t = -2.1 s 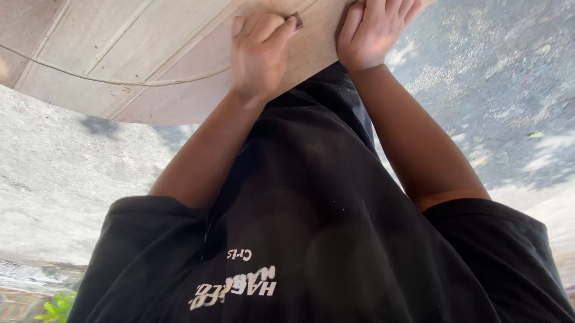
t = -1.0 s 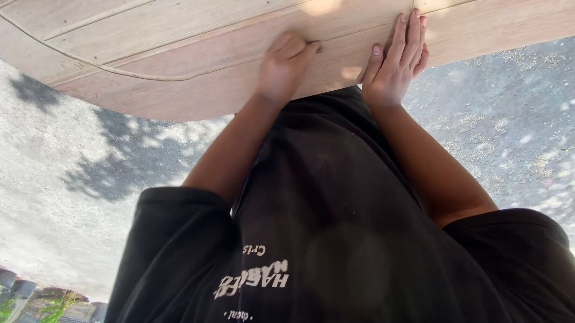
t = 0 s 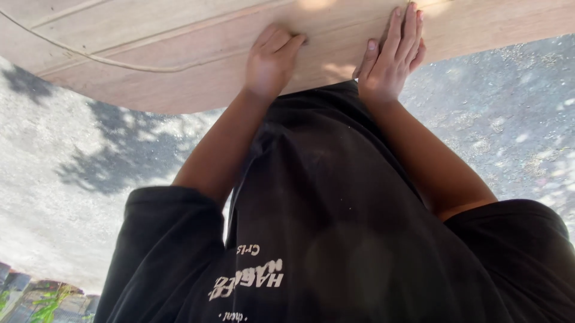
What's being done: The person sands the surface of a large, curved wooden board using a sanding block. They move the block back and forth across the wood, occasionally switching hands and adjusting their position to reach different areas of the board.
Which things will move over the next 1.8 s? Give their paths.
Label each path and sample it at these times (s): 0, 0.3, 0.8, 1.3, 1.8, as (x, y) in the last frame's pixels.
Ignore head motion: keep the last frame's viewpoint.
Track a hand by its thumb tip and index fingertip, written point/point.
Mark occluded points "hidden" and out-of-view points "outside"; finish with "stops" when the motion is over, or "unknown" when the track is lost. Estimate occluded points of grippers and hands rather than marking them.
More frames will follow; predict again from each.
small folded piece of sandpaper: (302, 39) (285, 46) (298, 44) (294, 46) (338, 29)
left hand: (297, 47)/(304, 36) (284, 48)/(287, 44) (296, 47)/(300, 43) (294, 44)/(295, 43) (335, 30)/(338, 28)

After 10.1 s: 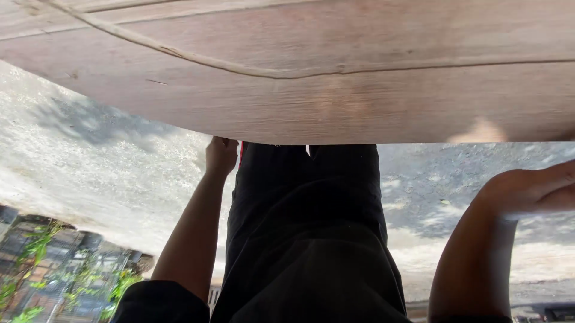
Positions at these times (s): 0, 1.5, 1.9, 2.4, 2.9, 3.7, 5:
small folded piece of sandpaper: (226, 142) (235, 100) (220, 104) (245, 99) (241, 110) (288, 62) (284, 58)
left hand: (234, 138)/(231, 141) (233, 108)/(235, 105) (224, 109)/(222, 104) (247, 106)/(247, 103) (245, 115)/(244, 113) (276, 65)/(285, 61) (274, 64)/(283, 57)
right hand: (564, 171)/(574, 163) (416, 69)/(454, 29) (396, 71)/(434, 32) (342, 71)/(338, 37) (345, 75)/(349, 37) (377, 60)/(399, 14) (375, 58)/(396, 19)

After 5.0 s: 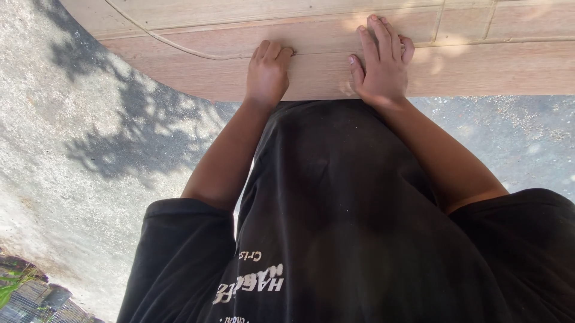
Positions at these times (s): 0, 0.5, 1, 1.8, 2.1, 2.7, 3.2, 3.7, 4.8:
small folded piece of sandpaper: (293, 52) (298, 49) (309, 52) (254, 119) (244, 125) (222, 140) (219, 138) (217, 139) (317, 62)
left hand: (285, 56)/(292, 51) (290, 55)/(298, 49) (300, 55)/(306, 51) (254, 122)/(253, 119) (245, 128)/(243, 126) (224, 142)/(223, 141) (222, 141)/(221, 138) (220, 143)/(218, 141) (313, 61)/(313, 60)
right hand: (351, 53)/(361, 26) (351, 54)/(360, 27) (351, 53)/(359, 26) (325, 49)/(328, 35) (294, 61)/(286, 41) (329, 50)/(339, 54) (274, 77)/(265, 49) (317, 82)/(320, 54) (430, 42)/(454, 22)

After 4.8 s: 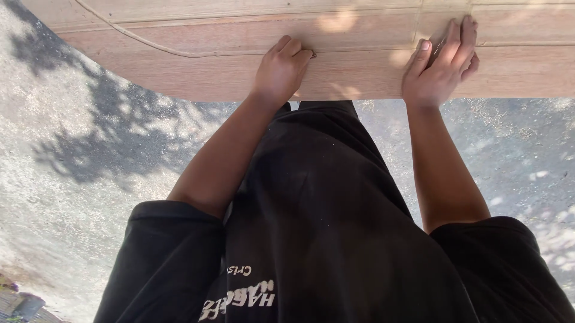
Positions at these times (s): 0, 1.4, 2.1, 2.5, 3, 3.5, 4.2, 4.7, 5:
small folded piece of sandpaper: (312, 55) (354, 56) (364, 55) (383, 52) (392, 50) (320, 59) (310, 59) (354, 55) (310, 56)
left hand: (307, 54)/(308, 53) (341, 57)/(346, 52) (351, 60)/(358, 54) (363, 53)/(369, 52) (378, 52)/(382, 52) (317, 60)/(318, 61) (309, 61)/(310, 60) (339, 56)/(349, 56) (307, 58)/(311, 57)
right hand: (427, 39)/(452, 21) (420, 42)/(445, 23) (422, 44)/(443, 29) (425, 41)/(441, 29) (433, 41)/(446, 25) (429, 44)/(447, 26) (429, 43)/(446, 29) stops

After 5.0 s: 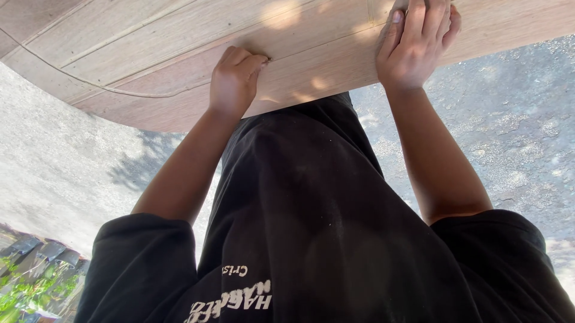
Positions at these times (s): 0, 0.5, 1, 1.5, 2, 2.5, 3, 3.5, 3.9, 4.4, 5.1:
small folded piece of sandpaper: (266, 60) (370, 22) (263, 114) (232, 125) (227, 120) (216, 123) (215, 120) (216, 124) (217, 124) (219, 122) (226, 121)
left hand: (263, 63)/(267, 61) (350, 31)/(363, 26) (261, 116)/(262, 112) (237, 125)/(237, 126) (229, 122)/(229, 124) (221, 126)/(221, 126) (220, 124)/(220, 125) (218, 126)/(219, 127) (221, 128)/(221, 128) (224, 128)/(222, 126) (230, 124)/(229, 124)
right hand: (400, 11)/outside (402, 12)/outside (409, 8)/outside (431, 33)/(450, 7) (358, 56)/(369, 22) (368, 52)/(373, 25) (382, 43)/(399, 16) (405, 31)/(438, 2) (390, 41)/(412, 16) (335, 62)/(345, 39) (282, 84)/(285, 56)

